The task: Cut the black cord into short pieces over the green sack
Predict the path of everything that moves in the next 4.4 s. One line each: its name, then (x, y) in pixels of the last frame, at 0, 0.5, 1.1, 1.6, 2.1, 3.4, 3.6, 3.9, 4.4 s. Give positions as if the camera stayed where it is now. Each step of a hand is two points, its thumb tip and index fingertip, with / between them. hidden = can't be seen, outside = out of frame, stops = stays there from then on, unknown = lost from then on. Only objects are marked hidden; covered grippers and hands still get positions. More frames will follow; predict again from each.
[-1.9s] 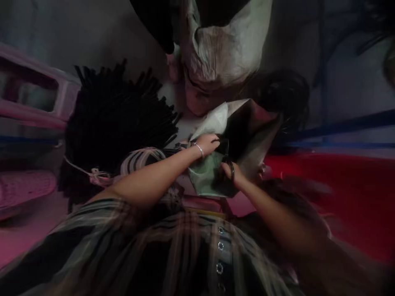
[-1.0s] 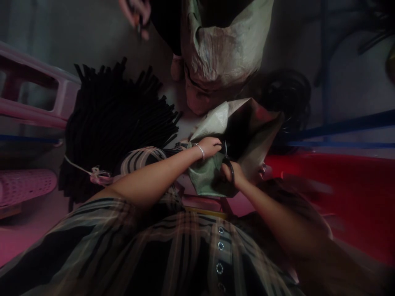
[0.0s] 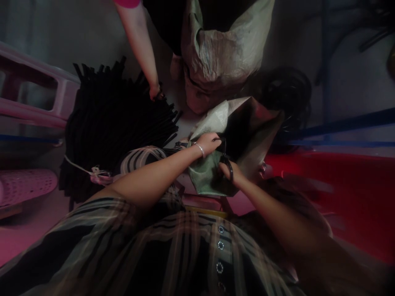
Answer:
left hand: (220, 142)/(220, 143) (222, 147)/(221, 151) (220, 149)/(220, 151) (219, 149)/(218, 149) (221, 148)/(221, 149) (219, 146)/(216, 146) (219, 145)/(217, 145) (220, 142)/(220, 143) (223, 146)/(222, 148)

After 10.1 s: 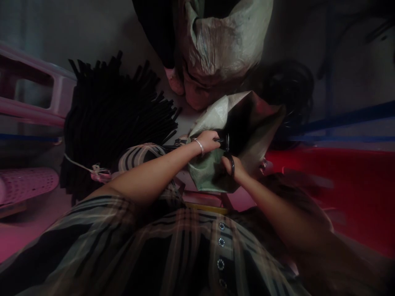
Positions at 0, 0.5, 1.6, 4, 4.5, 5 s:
black-handled scissors: (228, 155) (226, 155) (224, 158) hidden hidden (130, 293)
long black cord: (218, 140) (218, 138) (217, 143) (93, 215) (146, 171) (118, 193)
left hand: (219, 145)/(219, 143) (222, 144)/(221, 146) (219, 147)/(216, 150) (178, 208)/(166, 181) (148, 177)/(130, 164) (140, 167)/(138, 164)

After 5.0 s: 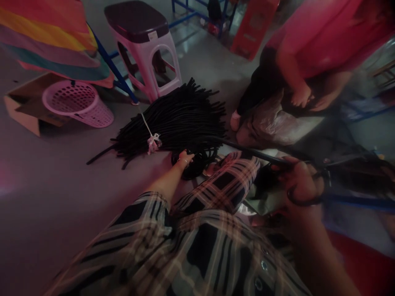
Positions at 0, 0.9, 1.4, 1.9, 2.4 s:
black-handled scissors: (314, 181) (291, 176) (287, 188) (284, 190) (287, 191)
long black cord: (197, 160) (195, 163) (192, 159) (191, 158) (195, 144)
left hand: (194, 155)/(191, 152) (184, 160)/(181, 158) (204, 160)/(206, 158) (207, 160)/(207, 158) (192, 82)/(204, 94)
right hand: (300, 163)/(287, 159) (274, 169)/(271, 168) (272, 179)/(271, 180) (271, 182)/(270, 185) (272, 184)/(269, 185)

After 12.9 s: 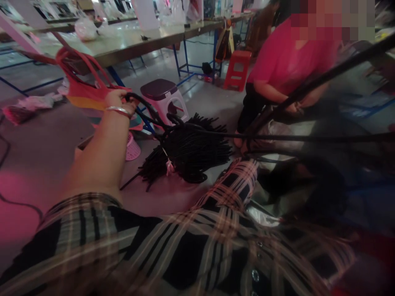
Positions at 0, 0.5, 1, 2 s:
long black cord: (197, 136) (224, 145) (273, 163) (272, 159)

